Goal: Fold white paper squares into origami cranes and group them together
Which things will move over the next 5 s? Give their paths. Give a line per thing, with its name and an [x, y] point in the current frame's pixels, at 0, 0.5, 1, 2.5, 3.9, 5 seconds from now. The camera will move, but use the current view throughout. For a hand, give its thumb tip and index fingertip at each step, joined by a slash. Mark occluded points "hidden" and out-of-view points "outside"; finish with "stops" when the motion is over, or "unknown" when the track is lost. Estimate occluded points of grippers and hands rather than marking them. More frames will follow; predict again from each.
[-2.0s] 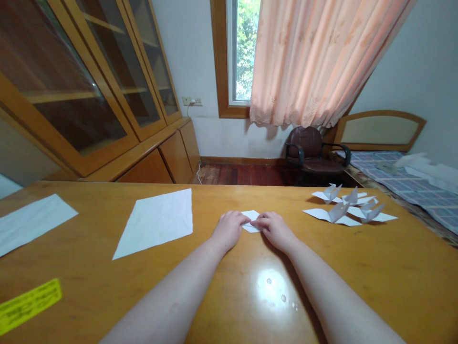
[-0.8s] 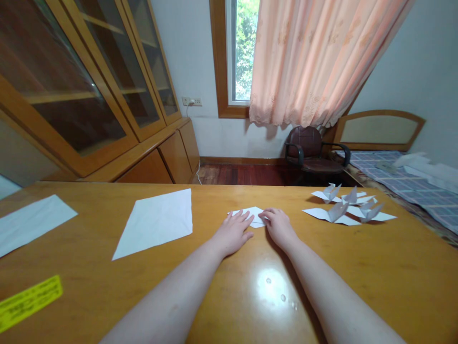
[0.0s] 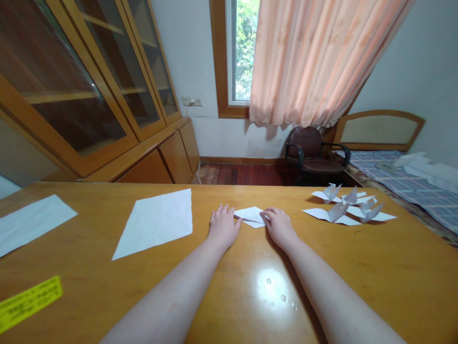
partly folded white paper crane: [251, 216] [251, 217] [251, 216] [260, 210] [258, 208] [257, 216]
left hand: [240, 219]/[235, 210] [238, 215]/[238, 212] [239, 213]/[235, 204] [256, 245]/[266, 222] [250, 223]/[252, 206] [250, 228]/[256, 223]
right hand: [264, 217]/[260, 216] [266, 220]/[260, 219] [268, 221]/[261, 223] stops

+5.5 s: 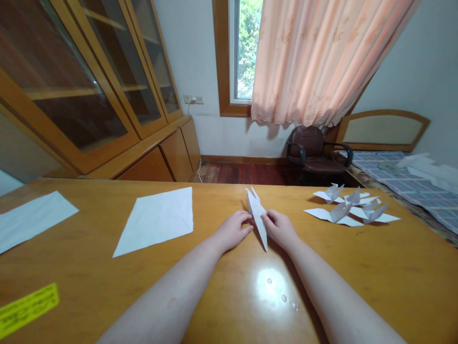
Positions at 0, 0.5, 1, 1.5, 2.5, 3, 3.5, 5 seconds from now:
left hand: [252, 227]/[256, 223] [252, 227]/[256, 223] [253, 225]/[256, 223] [252, 227]/[256, 223] [251, 222]/[254, 218] [250, 219]/[249, 219] [249, 218]/[250, 216] [249, 227]/[247, 206]
right hand: [262, 216]/[266, 225] [262, 216]/[266, 226] [260, 216]/[264, 226] [260, 221]/[260, 224] [263, 215]/[264, 224] [263, 215]/[262, 219] [262, 215]/[262, 216] [257, 224]/[264, 230]

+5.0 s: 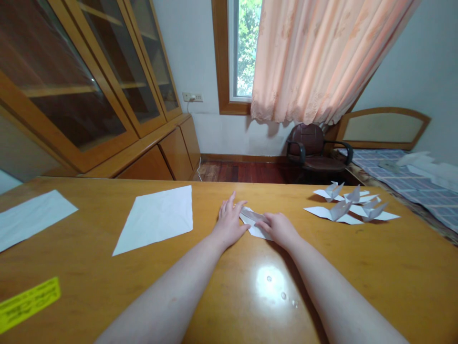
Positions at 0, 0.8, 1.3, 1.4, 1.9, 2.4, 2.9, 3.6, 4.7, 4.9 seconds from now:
left hand: [249, 226]/[247, 205] [243, 214]/[240, 216] [240, 217]/[245, 209] [241, 218]/[249, 212] [256, 239]/[254, 213] unknown
right hand: [257, 222]/[264, 228] [257, 225]/[260, 223] [260, 224]/[257, 218] [261, 223]/[257, 219] [259, 226]/[253, 226] [255, 230]/[252, 225] [255, 227]/[252, 224] [259, 225]/[254, 224] [258, 225]/[253, 218] [258, 225]/[253, 218]

